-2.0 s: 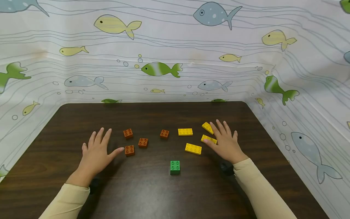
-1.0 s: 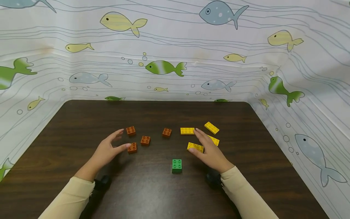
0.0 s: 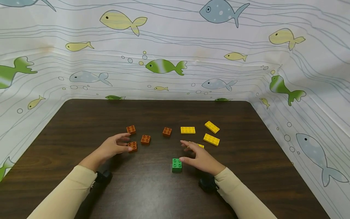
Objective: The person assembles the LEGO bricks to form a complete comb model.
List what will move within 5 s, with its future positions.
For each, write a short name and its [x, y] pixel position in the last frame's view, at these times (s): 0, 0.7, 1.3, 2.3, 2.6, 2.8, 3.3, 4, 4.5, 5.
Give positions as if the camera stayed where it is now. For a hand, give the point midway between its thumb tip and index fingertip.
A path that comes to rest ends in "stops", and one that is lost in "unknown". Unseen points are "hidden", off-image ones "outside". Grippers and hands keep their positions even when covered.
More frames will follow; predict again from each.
brown square LEGO brick: [132, 147] [132, 147] [132, 146] [132, 145] [135, 141] [139, 142] [151, 143] [171, 154] [176, 159] [177, 160]
left hand: [127, 142] [129, 146] [130, 148] [129, 147] [133, 144] [136, 144] [148, 146] [168, 156] [173, 162] [175, 164]
right hand: [178, 151] [175, 162] [175, 166] stops

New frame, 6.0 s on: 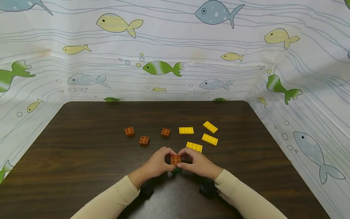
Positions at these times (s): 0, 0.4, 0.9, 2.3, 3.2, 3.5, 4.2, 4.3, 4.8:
yellow rectangular LEGO brick: [194, 147] [194, 147] [194, 147] [194, 147] [194, 148] [194, 148] [187, 151] [186, 152] [184, 157]
right hand: [174, 162] [174, 164] [174, 164] [191, 140] [191, 149] [192, 150] [185, 153] [184, 154] [181, 159]

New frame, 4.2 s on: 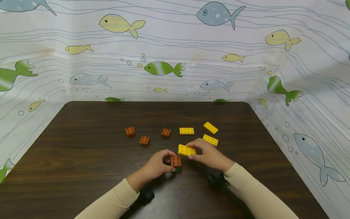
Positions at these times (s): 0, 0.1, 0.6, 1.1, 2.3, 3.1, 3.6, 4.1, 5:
yellow rectangular LEGO brick: [187, 151] [186, 152] [183, 157] [182, 159] stops
left hand: [173, 165] [173, 165] [172, 165] [172, 165] [172, 162] [172, 162] [172, 162] [158, 150] [138, 139]
right hand: [185, 153] [184, 154] [180, 159] [179, 162] stops

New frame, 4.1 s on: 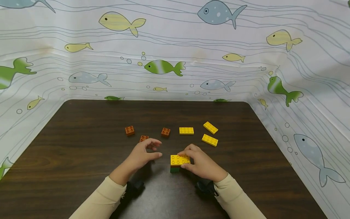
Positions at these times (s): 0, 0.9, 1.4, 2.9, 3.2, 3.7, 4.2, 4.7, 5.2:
brown square LEGO brick: [144, 139] [144, 139] [144, 140] [146, 139] [150, 139] [155, 139] [162, 144] [170, 151] [174, 156]
left hand: [158, 150] [137, 138] [140, 140] [143, 141] [147, 141] [152, 142] [160, 146] [167, 153] [172, 158]

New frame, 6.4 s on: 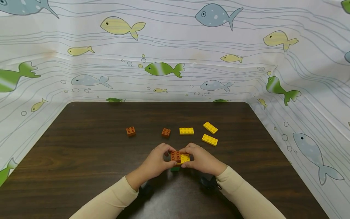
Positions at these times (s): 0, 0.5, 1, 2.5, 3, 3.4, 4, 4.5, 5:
right hand: [177, 161] [174, 157] [174, 158] [194, 134] [205, 133] [207, 136] [207, 141] [208, 141] [202, 139]

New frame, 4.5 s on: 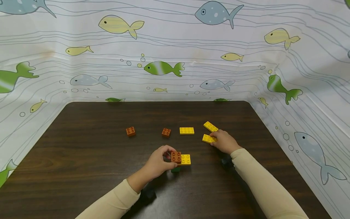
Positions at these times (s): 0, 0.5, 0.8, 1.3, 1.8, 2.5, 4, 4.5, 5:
brown square LEGO brick: [176, 157] [176, 157] [176, 158] [177, 157] [176, 158] [176, 161] [176, 159] [180, 163] [180, 163]
yellow rectangular LEGO brick: [210, 139] [205, 137] [199, 138] [191, 145] [185, 151] [180, 154] [177, 151] [182, 158] [185, 161]
right hand: [208, 141] [203, 138] [198, 140] [189, 147] [183, 153] [179, 156] [178, 156] [180, 159] [181, 160]

